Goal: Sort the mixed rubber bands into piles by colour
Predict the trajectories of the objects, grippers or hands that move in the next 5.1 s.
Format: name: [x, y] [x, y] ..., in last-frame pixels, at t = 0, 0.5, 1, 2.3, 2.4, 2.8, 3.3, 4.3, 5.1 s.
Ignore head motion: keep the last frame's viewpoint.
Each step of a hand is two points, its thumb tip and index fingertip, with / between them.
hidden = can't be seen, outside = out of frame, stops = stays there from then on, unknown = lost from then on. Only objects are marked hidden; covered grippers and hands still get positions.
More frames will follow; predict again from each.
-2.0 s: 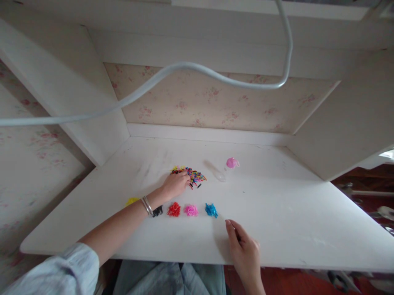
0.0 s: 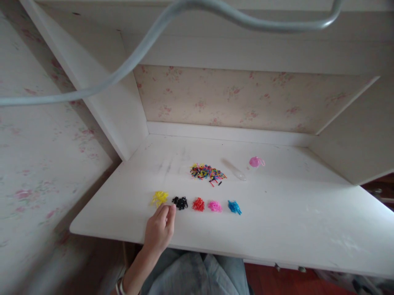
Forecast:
red rubber band: [212, 184] [212, 184] [212, 184] [212, 184] [212, 184] [213, 184] [209, 185] [197, 203] hidden
left hand: [173, 210]/[173, 217] [172, 209]/[172, 217] [172, 210]/[172, 219] [194, 204]/[193, 208] [201, 199]/[200, 201] [216, 188]/[212, 189] [211, 184]/[209, 186] [196, 205]/[197, 208] [171, 206]/[172, 206]

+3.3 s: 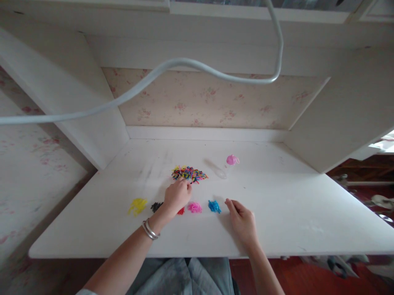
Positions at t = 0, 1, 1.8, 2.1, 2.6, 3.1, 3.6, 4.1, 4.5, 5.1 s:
red rubber band: [191, 186] [177, 206] hidden hidden hidden hidden hidden hidden hidden hidden
red rubber band: hidden hidden [199, 182] [204, 184] [178, 204] hidden hidden hidden hidden hidden
red rubber band: hidden hidden hidden hidden hidden hidden hidden hidden [180, 177] [177, 193]
left hand: [190, 185]/[189, 188] [174, 209]/[175, 212] [147, 213]/[149, 213] [147, 214]/[149, 213] [149, 215]/[151, 213] [149, 215]/[151, 213] [164, 199]/[166, 202] [180, 180]/[181, 180] [180, 180]/[180, 181] [174, 195]/[175, 195]
right hand: [228, 201]/[224, 206] [227, 201]/[224, 205] [200, 182]/[201, 185] [208, 182]/[208, 187] [181, 206]/[182, 211] [190, 202]/[190, 206] [229, 199]/[229, 200] [228, 198]/[225, 201] stops

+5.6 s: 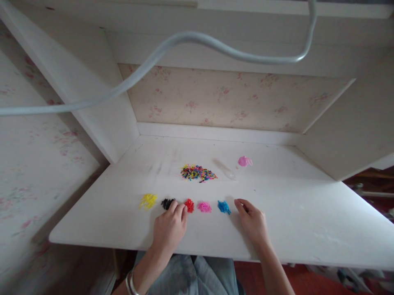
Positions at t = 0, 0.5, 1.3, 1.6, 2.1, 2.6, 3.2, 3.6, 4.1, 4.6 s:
pink rubber band: hidden hidden hidden [207, 179] [210, 195] [206, 206] hidden hidden hidden hidden
black rubber band: [202, 180] [202, 180] [202, 180] [202, 180] [202, 180] [202, 180] [202, 180] [202, 181] [184, 187] [170, 202]
left hand: [185, 210]/[185, 210] [179, 215]/[179, 213] [167, 215]/[172, 216] [168, 215]/[172, 215] [170, 216]/[173, 218] [171, 216]/[175, 216] [196, 191]/[196, 194] [202, 182]/[201, 183] [182, 188]/[182, 190] [167, 204]/[167, 204]
right hand: [237, 201]/[234, 203] [236, 201]/[233, 203] [205, 182]/[206, 183] [207, 180]/[208, 182] [212, 195]/[211, 199] [210, 209]/[207, 211] [242, 210]/[239, 211] [245, 211]/[241, 211] [245, 213]/[241, 213] [241, 213]/[239, 213]

